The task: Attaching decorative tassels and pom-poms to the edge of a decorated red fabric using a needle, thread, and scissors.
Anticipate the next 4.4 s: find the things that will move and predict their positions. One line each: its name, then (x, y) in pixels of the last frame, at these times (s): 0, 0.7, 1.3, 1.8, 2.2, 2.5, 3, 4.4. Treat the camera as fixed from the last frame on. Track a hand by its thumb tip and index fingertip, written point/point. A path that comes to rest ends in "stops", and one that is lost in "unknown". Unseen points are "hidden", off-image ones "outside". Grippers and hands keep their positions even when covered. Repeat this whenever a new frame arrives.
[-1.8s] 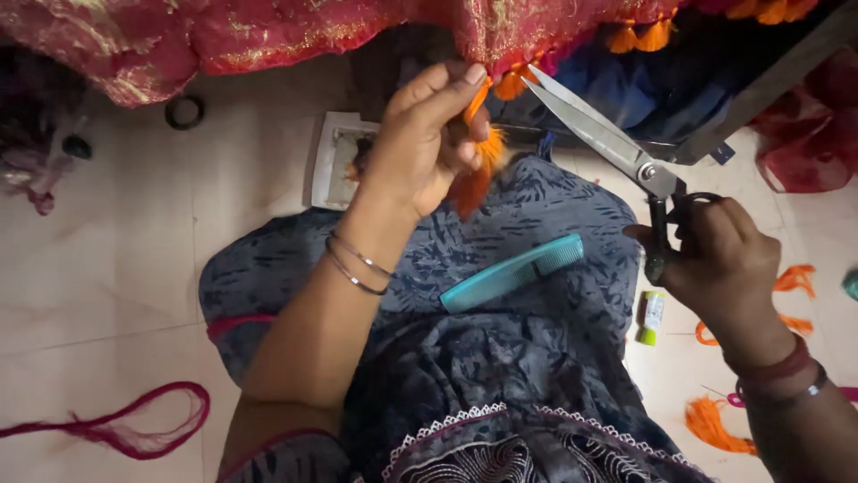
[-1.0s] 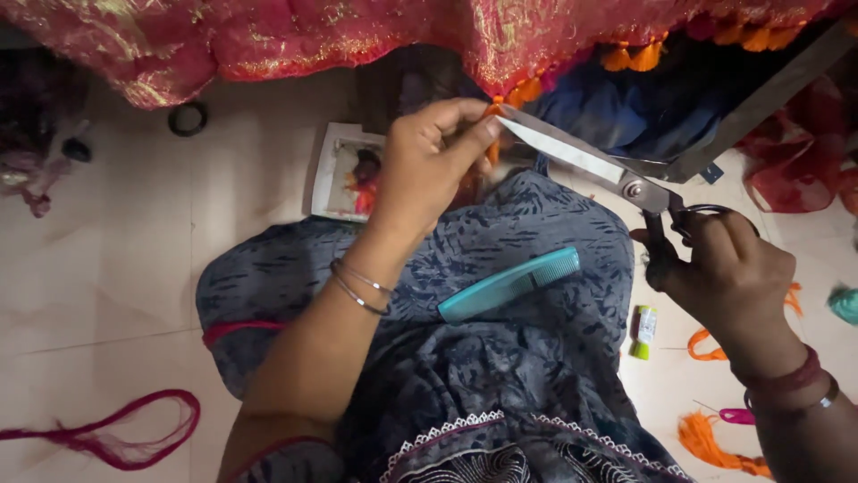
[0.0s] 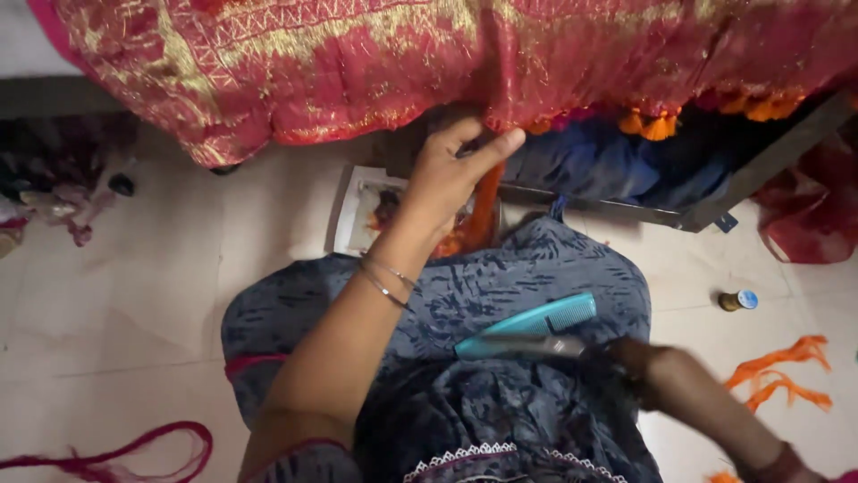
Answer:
large black-handled scissors: (563, 346) (560, 365) stops
orange thread bundle: (488, 190) (528, 191) (543, 199) (555, 212) (533, 233) (537, 212) (534, 204) (544, 213)
left hand: (516, 135)/(518, 130) (527, 172)/(518, 167) (525, 151)/(530, 165) (529, 179)/(530, 176) (542, 178)/(558, 184) (537, 174)/(550, 170) (522, 168)/(523, 164) (546, 181)/(533, 158)
right hand: (618, 370)/(606, 350) (538, 202)/(519, 202) (565, 220)/(538, 233) (571, 233)/(554, 254) (546, 232)/(527, 243) (563, 158)/(544, 167) (566, 177)/(549, 186) (563, 172)/(545, 179)

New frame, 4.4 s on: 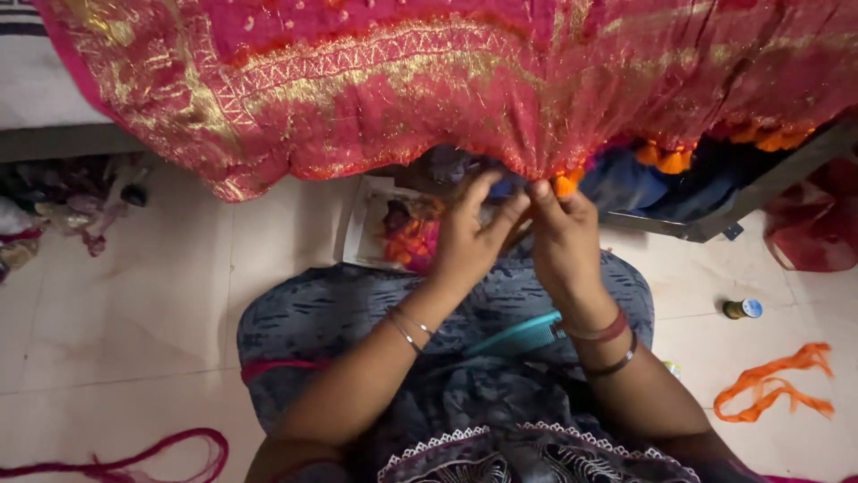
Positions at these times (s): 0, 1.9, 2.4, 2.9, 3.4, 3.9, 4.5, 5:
orange thread bundle: (526, 225) hidden hidden (525, 211) (523, 215) (509, 257) (510, 206) (486, 236)
left hand: (523, 195)/(511, 174) (518, 153)/(547, 142) (537, 186)/(545, 190) (513, 186)/(527, 188) (515, 188)/(528, 188) (519, 196)/(531, 194) (500, 175)/(516, 179) (510, 190)/(509, 198)

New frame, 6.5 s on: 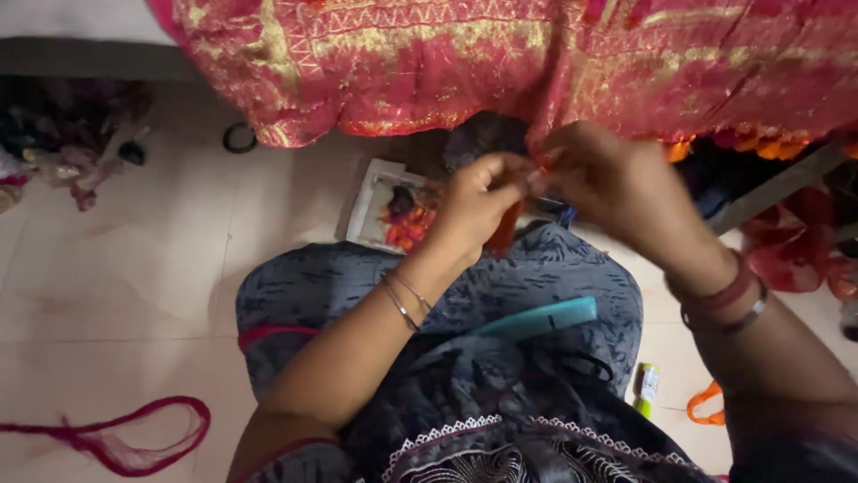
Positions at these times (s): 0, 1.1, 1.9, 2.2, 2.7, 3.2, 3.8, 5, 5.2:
orange thread bundle: (507, 225) hidden (508, 220) (514, 208) (524, 188) (521, 225) hidden hidden (515, 220)
left hand: (534, 178)/(537, 173) (519, 181)/(519, 177) (523, 179)/(520, 167) (520, 179)/(526, 167) (532, 183)/(524, 178) (544, 184)/(527, 183) (546, 187)/(538, 185) (536, 176)/(531, 172) (537, 182)/(535, 182)
right hand: (545, 175)/(547, 153) (529, 142)/(522, 123) (551, 174)/(530, 152) (534, 158)/(522, 137) (554, 167)/(546, 170) (552, 171)/(547, 173) (553, 173)/(561, 172) (558, 176)/(556, 162) (557, 183)/(561, 170)

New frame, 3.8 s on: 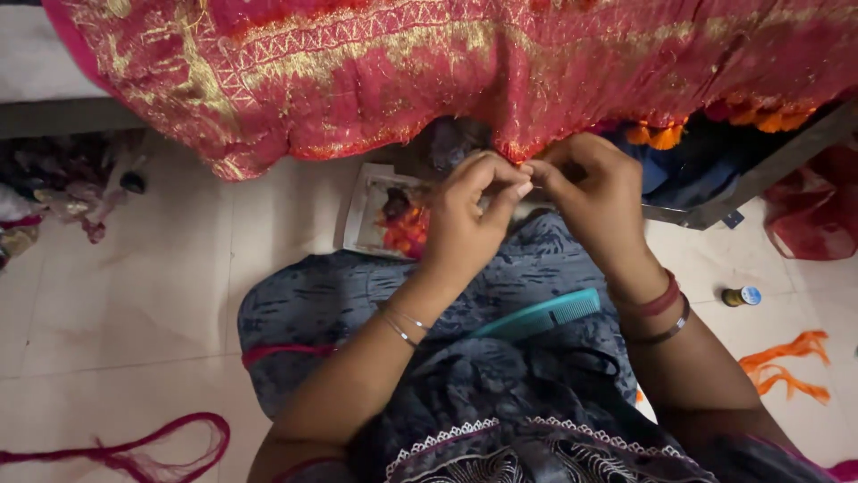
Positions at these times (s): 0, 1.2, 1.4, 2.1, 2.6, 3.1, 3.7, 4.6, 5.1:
orange thread bundle: hidden hidden (495, 219) (522, 184) (510, 217) stops
thin gold thread: (528, 178) hidden hidden hidden (525, 166) (541, 177) hidden hidden (558, 184)
left hand: (524, 182)/(516, 181) (515, 172)/(510, 168) (516, 177)/(515, 177) (516, 198)/(520, 184) (509, 169)/(503, 160) (524, 180)/(518, 182) (527, 186)/(527, 180) (543, 185)/(535, 178) (545, 187)/(537, 181)
right hand: (534, 167)/(542, 164) (536, 169)/(531, 156) (534, 178)/(536, 164) (540, 183)/(536, 183) (557, 183)/(544, 167) (570, 182)/(560, 170) (552, 181)/(550, 153) (576, 177)/(586, 166) (574, 185)/(579, 182)

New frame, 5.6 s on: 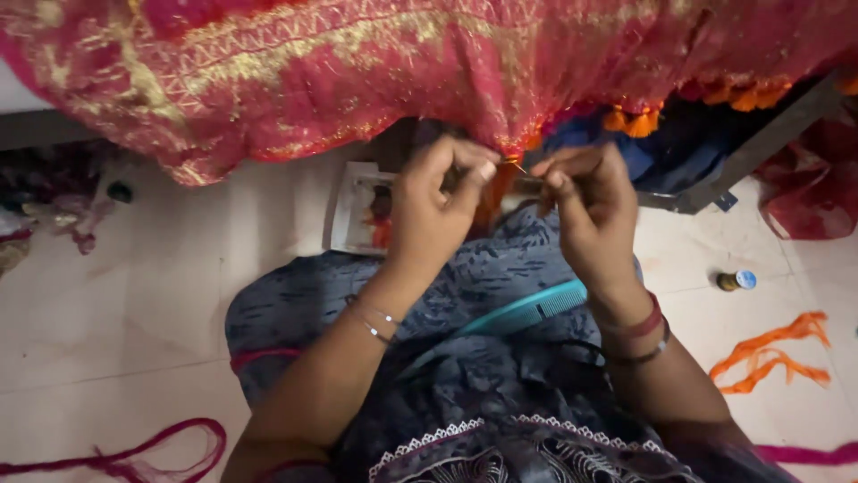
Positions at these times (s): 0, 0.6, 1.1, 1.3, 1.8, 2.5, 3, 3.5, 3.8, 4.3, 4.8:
large black-handled scissors: (558, 347) (558, 347) (618, 349) (578, 252) (565, 236) (589, 174) (552, 159) (592, 290) (539, 356) (551, 343) (551, 343)
orange thread bundle: (492, 199) (492, 199) (451, 194) (449, 190) (424, 181) (453, 181) (458, 190) (426, 258) (422, 304) (428, 298) (431, 216)
thin gold thread: (519, 168) (489, 173) (502, 158) hidden hidden hidden hidden hidden hidden hidden hidden
left hand: (489, 167)/(485, 169) (484, 176)/(480, 178) (476, 125)/(467, 127) (452, 130)/(443, 135) (439, 134)/(432, 132) (463, 147)/(476, 146) (466, 158)/(479, 165) (428, 255)/(440, 259) (420, 331)/(432, 338) (397, 317)/(410, 318) (402, 238)/(392, 222)
right hand: (550, 173)/(558, 174) (589, 379)/(572, 351) (643, 383)/(628, 366) (620, 324)/(630, 315) (588, 289)/(606, 279) (617, 236)/(638, 189) (604, 210)/(603, 169) (638, 323)/(628, 298) (599, 357)/(586, 345) (452, 267)/(442, 264) (494, 200)/(491, 190)

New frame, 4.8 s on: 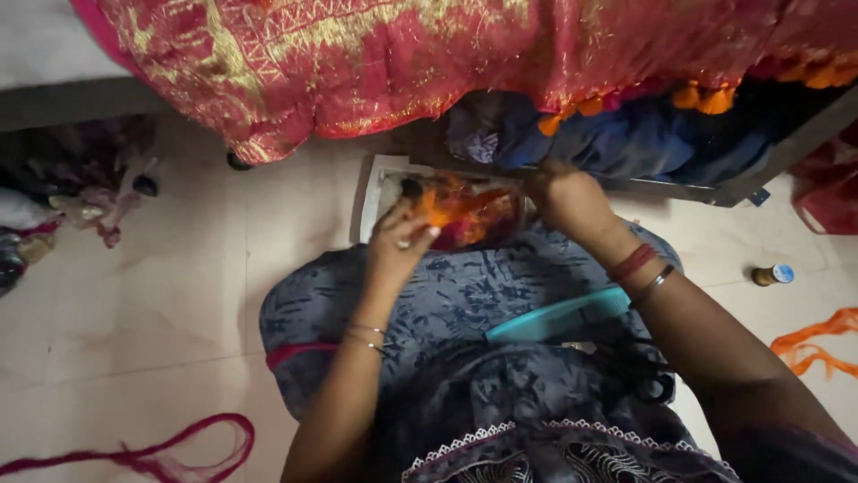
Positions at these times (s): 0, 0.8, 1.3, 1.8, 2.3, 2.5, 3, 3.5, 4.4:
orange thread bundle: (463, 208) (554, 205) (556, 230) (532, 248) (508, 266) (401, 249) (318, 302) stops
magenta thread bundle: (302, 349) (302, 349) (302, 349) (302, 349) (302, 349) (302, 349) (283, 327) (316, 346) (598, 272)
left hand: (430, 229)/(421, 213) (445, 249)/(438, 237) (485, 248)/(491, 235) (539, 111)/(536, 96) (558, 276)/(561, 225) (420, 246)/(422, 223) (339, 337)/(346, 322) (446, 324)/(443, 317) (491, 319)/(489, 253)
right hand: (526, 194)/(524, 183) (664, 137)/(672, 136) (687, 165)/(692, 167) (724, 216)/(727, 206) (539, 242)/(545, 238) (486, 225)/(496, 227) (434, 268)/(433, 265) (477, 319)/(462, 305) (757, 186)/(746, 176)

